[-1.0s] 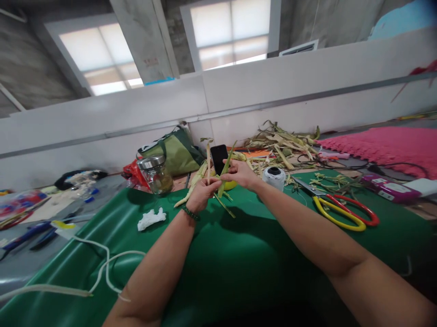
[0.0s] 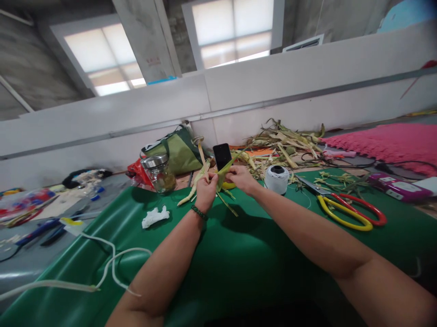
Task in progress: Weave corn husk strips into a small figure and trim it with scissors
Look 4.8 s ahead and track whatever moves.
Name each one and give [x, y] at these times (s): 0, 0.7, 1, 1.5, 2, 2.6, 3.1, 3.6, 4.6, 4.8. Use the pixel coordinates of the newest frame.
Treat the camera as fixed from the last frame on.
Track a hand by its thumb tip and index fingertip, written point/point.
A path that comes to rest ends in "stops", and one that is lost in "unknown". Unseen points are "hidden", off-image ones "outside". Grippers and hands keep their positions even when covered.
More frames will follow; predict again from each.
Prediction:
bunch of green corn husk strips: [214, 174] [215, 174] [214, 173] [215, 174] [209, 178] [216, 175] [209, 177] [209, 175] stops
left hand: [219, 174]/[217, 179] [223, 182]/[220, 183] [222, 181]/[220, 183] [222, 184]/[221, 185] [209, 180]/[206, 181] [225, 179]/[216, 183] [217, 172]/[215, 177] [217, 175]/[214, 172] [213, 170]/[209, 176] [219, 174]/[210, 179]
right hand: [224, 176]/[219, 176] [223, 180]/[223, 182] [223, 180]/[223, 184] [224, 183]/[225, 185] [230, 183]/[237, 185] [221, 179]/[225, 173] [217, 192]/[220, 184] [216, 194]/[220, 178] [218, 187]/[226, 191] [215, 188]/[223, 188]

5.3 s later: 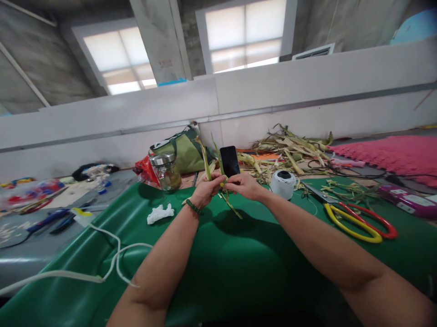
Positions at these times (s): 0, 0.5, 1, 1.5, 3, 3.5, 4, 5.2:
bunch of green corn husk strips: [214, 174] [218, 174] [213, 172] [218, 172] [205, 172] [205, 168] [213, 193] [246, 189]
scissors with yellow and red handles: [348, 215] [348, 215] [348, 215] [348, 215] [348, 215] [339, 211] [433, 307] [377, 229]
left hand: [228, 176]/[220, 179] [229, 177]/[222, 181] [224, 172]/[216, 177] [230, 180]/[222, 182] [225, 173]/[215, 180] [235, 170]/[225, 177] [253, 187]/[241, 195] [292, 203]/[276, 201]
right hand: [224, 186]/[228, 192] [220, 189]/[233, 189] [229, 189]/[226, 180] [228, 180]/[231, 173] [236, 181]/[237, 183] [351, 215]/[343, 210] [390, 296]/[358, 251] [360, 222]/[364, 225]

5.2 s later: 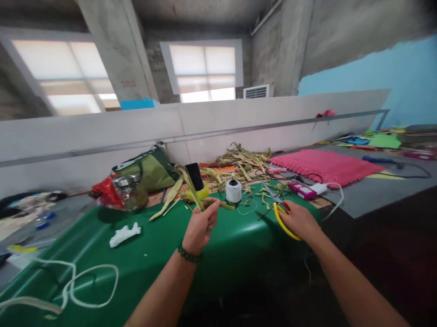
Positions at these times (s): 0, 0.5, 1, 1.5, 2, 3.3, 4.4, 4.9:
bunch of green corn husk strips: [197, 197] [185, 187] [177, 194] [181, 195] [184, 193] [195, 194] [184, 190] [181, 189]
scissors with yellow and red handles: [283, 212] [275, 207] stops
left hand: [222, 201]/[218, 203] [200, 192]/[202, 189] [186, 187]/[191, 187] [187, 186]/[186, 193] [193, 187]/[192, 195] [199, 193]/[198, 197] [189, 186]/[190, 190] [189, 185]/[189, 190]
right hand: [275, 209]/[279, 211] [229, 198]/[234, 205] [189, 201]/[194, 205] [191, 210]/[196, 203] [190, 206]/[197, 200] [194, 193]/[197, 187] [190, 202]/[195, 199] [195, 194]/[197, 198]

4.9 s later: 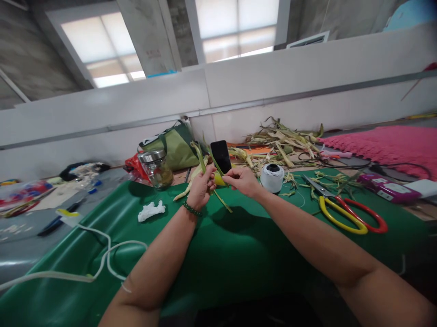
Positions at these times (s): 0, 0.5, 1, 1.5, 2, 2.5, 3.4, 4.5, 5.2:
bunch of green corn husk strips: [206, 169] [213, 169] [215, 170] [217, 170] [216, 170] [218, 169] [179, 166] [204, 173] [209, 173]
left hand: [216, 165]/[215, 171] [226, 175]/[220, 178] [226, 178]/[221, 180] [226, 178]/[223, 181] [228, 180]/[222, 180] [225, 181]/[222, 182] [195, 162]/[185, 166] [210, 166]/[212, 170] [214, 164]/[216, 175]
right hand: [222, 177]/[225, 182] [222, 180]/[224, 182] [223, 181]/[225, 184] [226, 181]/[227, 183] [225, 179]/[226, 181] [226, 180]/[226, 181] [230, 199]/[238, 204] [216, 199]/[220, 182] [212, 197]/[218, 172]

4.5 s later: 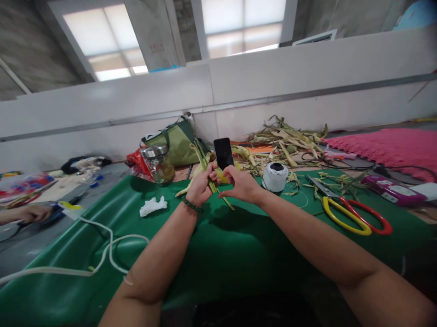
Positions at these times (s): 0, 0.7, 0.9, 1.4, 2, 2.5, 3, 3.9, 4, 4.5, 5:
bunch of green corn husk strips: [207, 170] [212, 170] [210, 168] [237, 174] [227, 188] [210, 179] [212, 181] [213, 192] [210, 190] [203, 185] [198, 178]
thin corn husk strand: hidden hidden hidden hidden hidden hidden hidden hidden [236, 163] [246, 143] [352, 114]
left hand: [213, 163]/[215, 167] [217, 161]/[219, 171] [215, 160]/[218, 171] [241, 185]/[229, 193] [234, 176]/[239, 190] [209, 167]/[209, 170] [215, 166]/[212, 171] [231, 176]/[224, 185] [229, 174]/[221, 182] [215, 166]/[211, 173] [195, 159]/[193, 164]
right hand: [218, 196]/[223, 179] [215, 194]/[221, 169] [216, 189]/[223, 171] [235, 166]/[236, 168] [235, 164]/[242, 169] [219, 208]/[217, 165] [215, 197]/[215, 173] [232, 167]/[236, 170] [238, 159]/[241, 162] [262, 141]/[264, 141] [358, 107]/[347, 108]

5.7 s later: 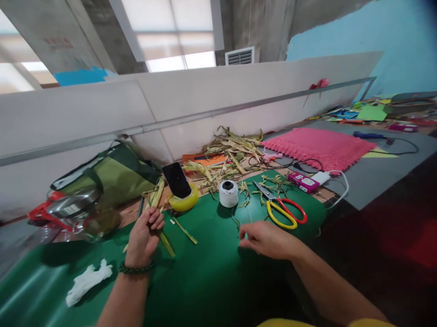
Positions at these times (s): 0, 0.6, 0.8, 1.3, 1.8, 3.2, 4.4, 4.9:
bunch of green corn husk strips: [158, 230] [200, 253] [161, 267] [202, 245] [185, 237] [198, 234] [202, 231] hidden
thin corn husk strand: [238, 230] [222, 228] [251, 201] [217, 208] [221, 204] [215, 208] [209, 224] [200, 221]
left hand: [156, 207]/[152, 214] [219, 223]/[211, 233] [177, 228]/[168, 240] [218, 207]/[214, 217] [210, 205]/[204, 218] [216, 215]/[205, 222] [209, 224]/[198, 237] [197, 219]/[194, 230]
right hand: [240, 241]/[240, 241] [227, 222]/[225, 226] [254, 198]/[254, 198] [222, 206]/[218, 205] [230, 197]/[230, 205] [213, 204]/[218, 211] [207, 218]/[215, 224] [204, 220]/[211, 225]

